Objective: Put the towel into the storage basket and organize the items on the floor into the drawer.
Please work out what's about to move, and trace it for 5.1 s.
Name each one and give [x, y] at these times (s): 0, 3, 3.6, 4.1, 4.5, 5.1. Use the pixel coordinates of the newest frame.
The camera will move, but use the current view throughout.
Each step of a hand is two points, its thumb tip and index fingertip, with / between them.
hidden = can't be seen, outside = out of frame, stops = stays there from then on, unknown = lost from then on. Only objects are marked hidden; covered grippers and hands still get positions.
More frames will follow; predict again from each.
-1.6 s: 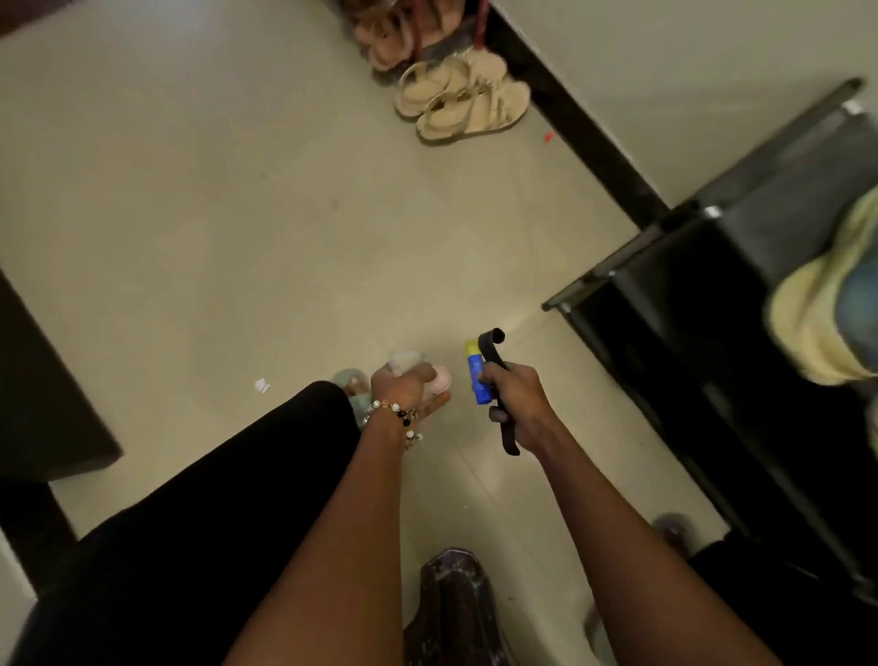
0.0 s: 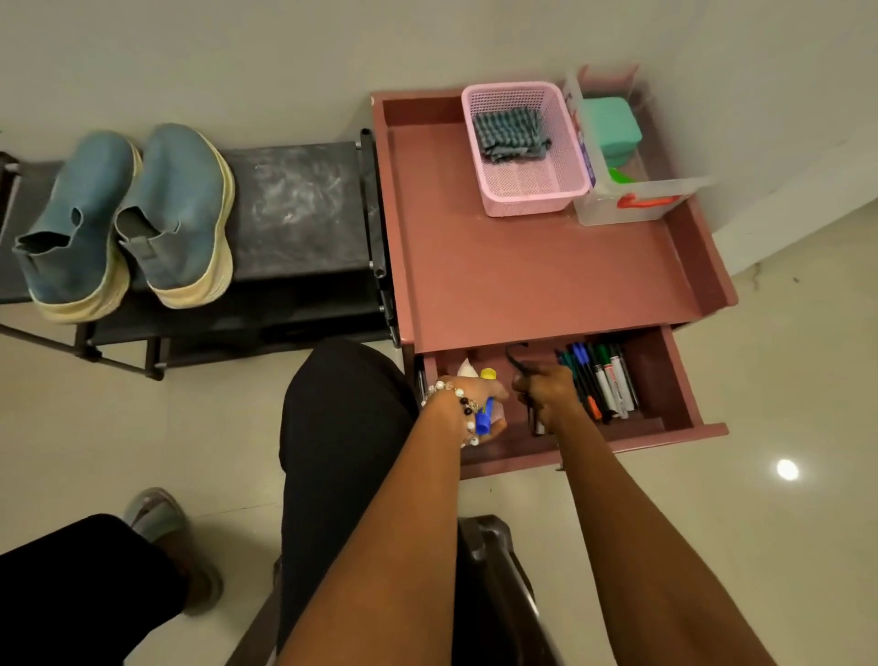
blue glue stick with yellow cap: [486, 404] [494, 392] [509, 397] [499, 396] [491, 394] [517, 411]
black curved strap: [528, 389] [506, 371] [506, 371] [506, 371] [506, 371] hidden
small white plastic item: [466, 371] [467, 364] [467, 363] [488, 379] hidden hidden
left hand: [507, 402]/[498, 399] [498, 382]/[492, 390] [492, 356]/[485, 381] [480, 372]/[473, 386] [452, 371]/[449, 374] [490, 485]/[511, 362]
right hand: [515, 386]/[513, 373] [510, 392]/[513, 380] [506, 403]/[516, 405] [485, 405]/[490, 394] [474, 406]/[490, 408] [585, 428]/[583, 439]

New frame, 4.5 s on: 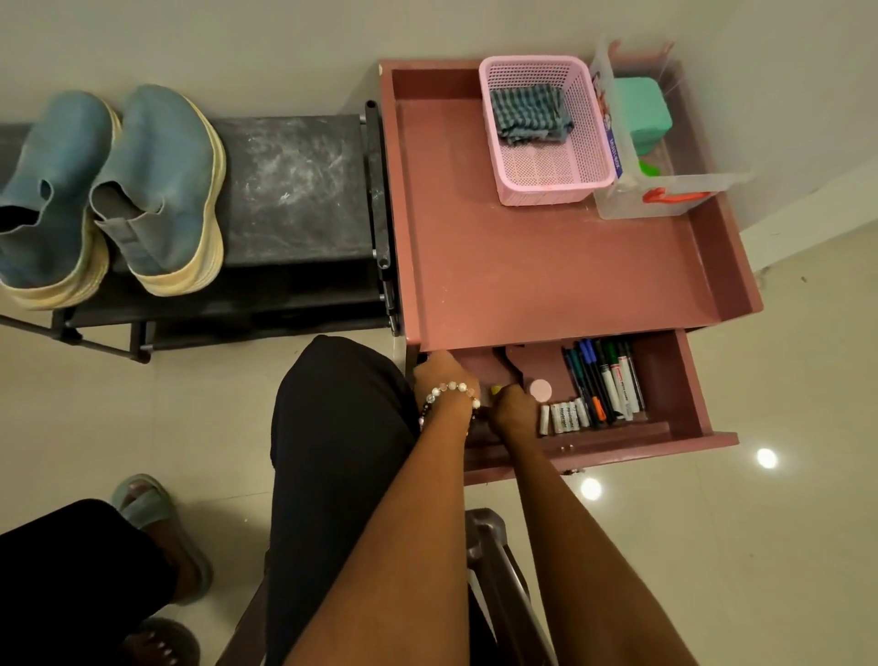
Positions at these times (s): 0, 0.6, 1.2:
blue glue stick with yellow cap: [497, 395] [525, 417] hidden
reddish-brown drawer: [573, 409] [571, 401] [557, 351]
left hand: [459, 373]/[455, 375] [494, 493]/[521, 365] [460, 329]/[473, 280]
right hand: [478, 406]/[494, 407] [594, 436]/[591, 446] [565, 310]/[569, 324]

